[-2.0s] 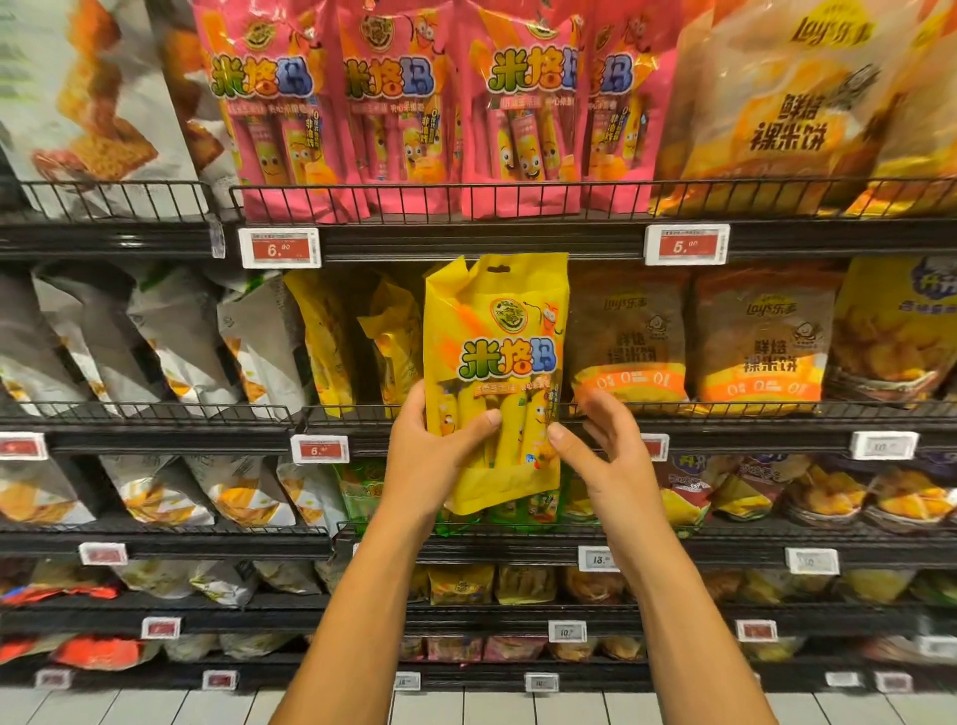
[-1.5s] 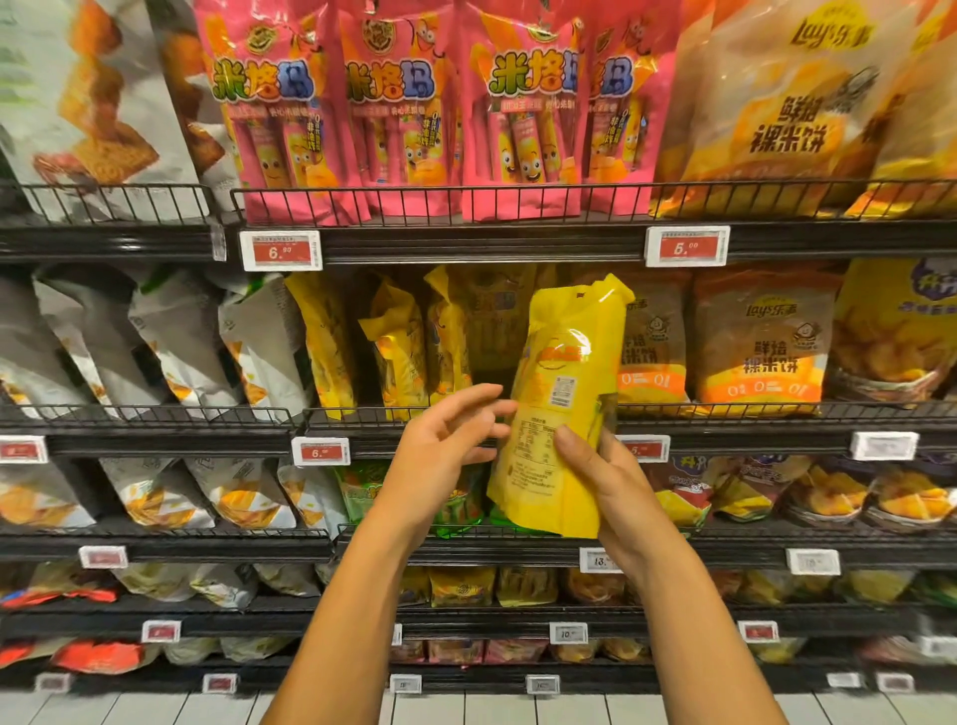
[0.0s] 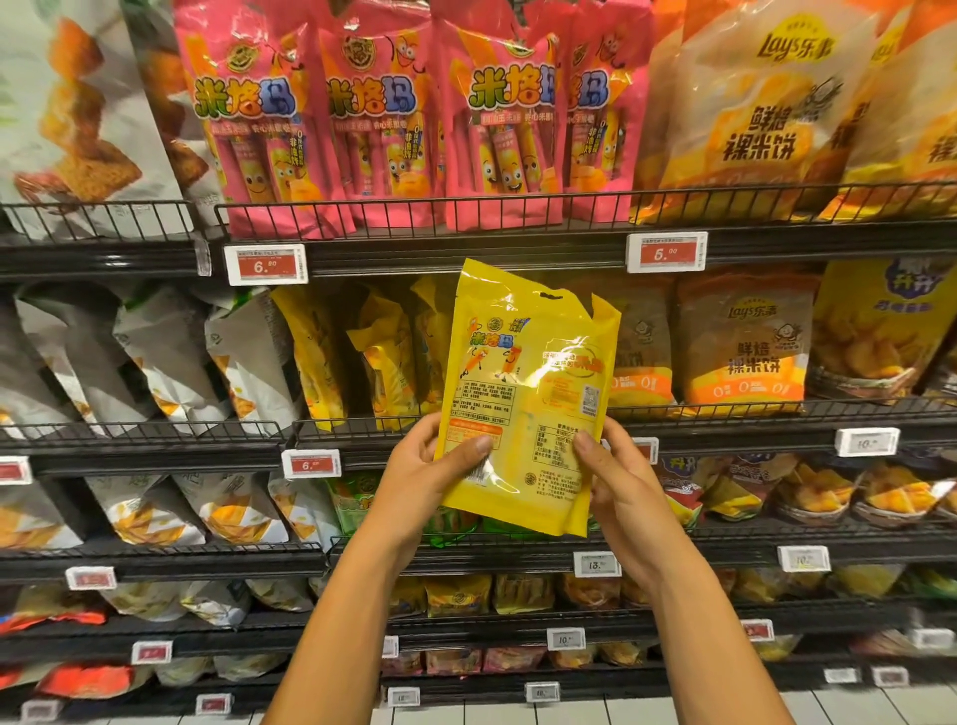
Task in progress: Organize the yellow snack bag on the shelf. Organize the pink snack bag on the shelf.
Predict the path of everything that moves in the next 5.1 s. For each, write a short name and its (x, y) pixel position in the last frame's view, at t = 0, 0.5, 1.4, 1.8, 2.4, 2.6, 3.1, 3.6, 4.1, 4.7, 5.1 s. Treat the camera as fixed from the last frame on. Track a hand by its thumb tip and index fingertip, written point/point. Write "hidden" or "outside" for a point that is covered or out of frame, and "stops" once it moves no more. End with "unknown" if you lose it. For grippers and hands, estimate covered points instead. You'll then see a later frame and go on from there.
yellow snack bag: (526, 398) (528, 400) (498, 417) (464, 423) (473, 447) (501, 425) (516, 330) (514, 356) stops
left hand: (493, 446)/(475, 413) (512, 437)/(509, 402) (500, 457)/(492, 411) (434, 447)/(440, 410) (442, 451)/(443, 423) (475, 424)/(463, 399) (484, 345)/(472, 353) (504, 364)/(478, 364) (477, 323)/(465, 311) (481, 153)/(431, 139) (501, 174)/(443, 139)
right hand: (563, 441)/(562, 409) (547, 446)/(567, 398) (486, 477)/(555, 384) (501, 439)/(519, 402) (506, 460)/(513, 440) (530, 428)/(536, 416) (546, 339)/(555, 341) (536, 360)/(557, 358) (557, 326)/(559, 324) (564, 120)/(563, 103) (531, 157)/(556, 140)

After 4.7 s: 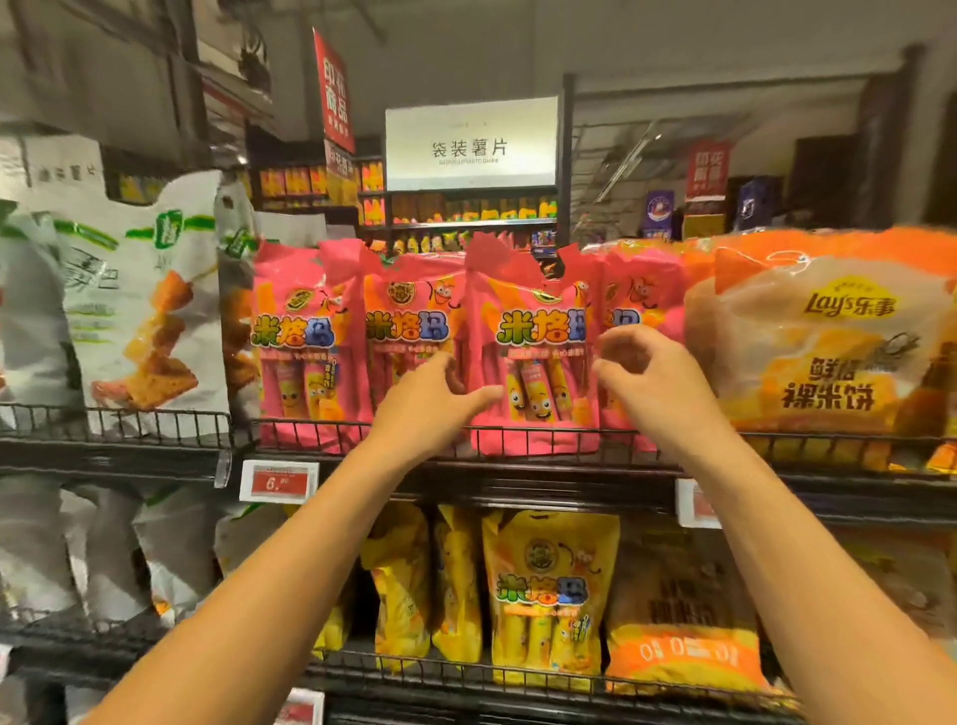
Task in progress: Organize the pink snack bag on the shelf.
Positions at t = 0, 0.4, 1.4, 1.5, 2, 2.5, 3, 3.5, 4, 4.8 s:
pink snack bag: (532, 350) (543, 350) (500, 309) (499, 308) (507, 307) (512, 299) (515, 310) (502, 301) (506, 301) (469, 293)
left hand: (505, 386)/(460, 363) (529, 401)/(475, 357) (480, 375)/(477, 335) (478, 374)/(478, 335) (475, 369)/(468, 323) (462, 361)/(468, 306) (479, 383)/(476, 314) (472, 366)/(469, 316) (462, 355)/(462, 321) (460, 355)/(478, 335)
right hand: (592, 360)/(591, 343) (560, 388)/(589, 364) (523, 339)/(534, 316) (524, 339)/(535, 314) (532, 346)/(537, 321) (548, 339)/(549, 320) (543, 350)/(532, 326) (531, 353)/(545, 322) (554, 329)/(546, 311) (461, 325)/(486, 294)

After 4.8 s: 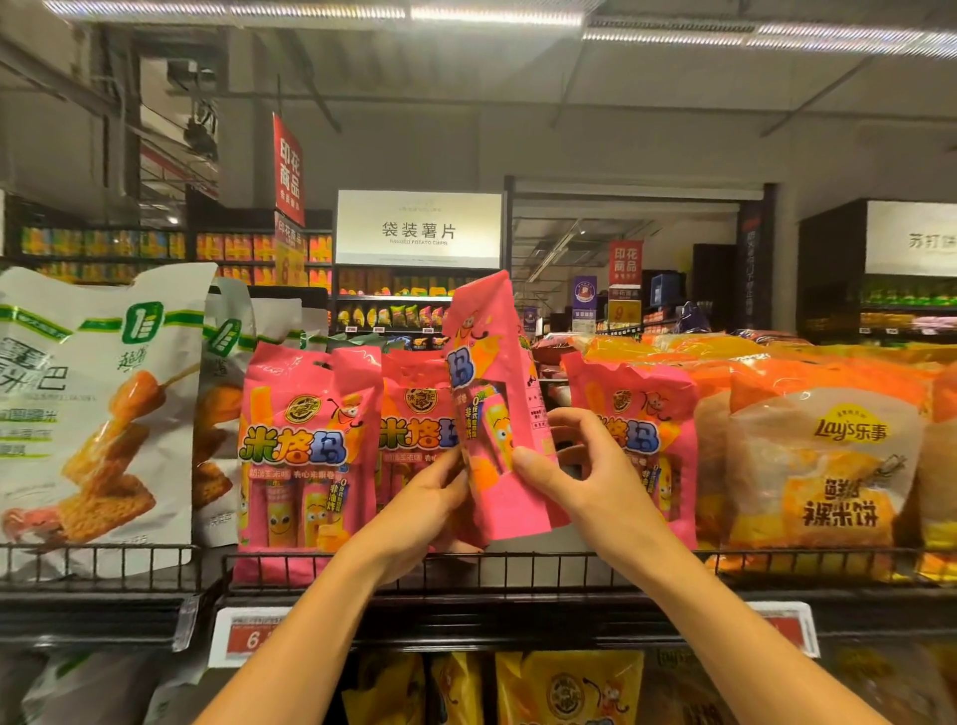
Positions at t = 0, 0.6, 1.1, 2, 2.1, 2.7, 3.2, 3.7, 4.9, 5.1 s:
pink snack bag: (501, 408) (518, 422) (516, 426) (530, 436) (529, 427) (535, 437) (564, 438) (568, 439) (540, 430) (544, 447)
left hand: (485, 471)/(499, 447) (493, 466)/(492, 454) (492, 478)/(465, 422) (506, 499)/(465, 422) (504, 493)/(465, 422) (496, 468)/(501, 458) (510, 408)/(527, 439) (520, 428)/(537, 442) (552, 494)/(535, 440) (537, 516)/(546, 474)
right hand: (521, 457)/(533, 418) (575, 441)/(556, 436) (536, 500)/(550, 440) (551, 512)/(557, 440) (558, 498)/(561, 435) (573, 447)/(550, 448) (614, 404)/(571, 421) (617, 414)/(577, 422) (616, 452)/(619, 404) (613, 463)/(614, 411)

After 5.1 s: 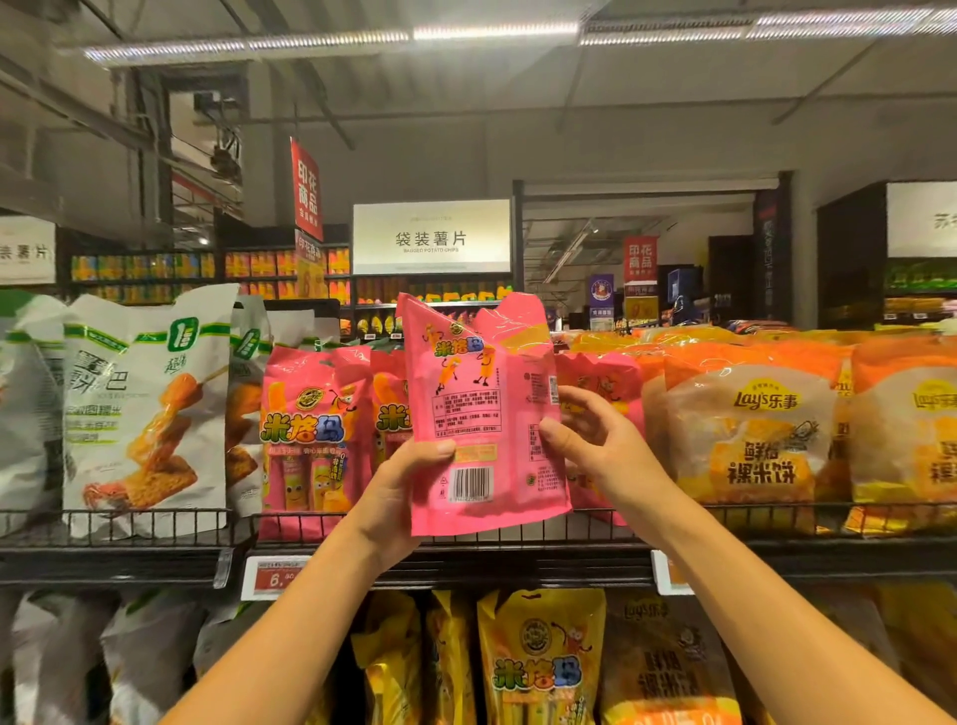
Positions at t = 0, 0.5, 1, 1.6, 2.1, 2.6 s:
pink snack bag: (484, 416) (472, 406) (521, 387) (520, 386) (519, 442) (521, 443)
left hand: (467, 461)/(489, 437) (470, 442)/(475, 411) (499, 402)/(506, 369) (487, 434)/(474, 412) (499, 490)/(471, 441) (502, 466)/(462, 429)
right hand: (540, 427)/(548, 388) (544, 410)/(561, 369) (533, 416)/(533, 380) (536, 420)/(540, 391) (540, 466)/(549, 440) (550, 467)/(565, 440)

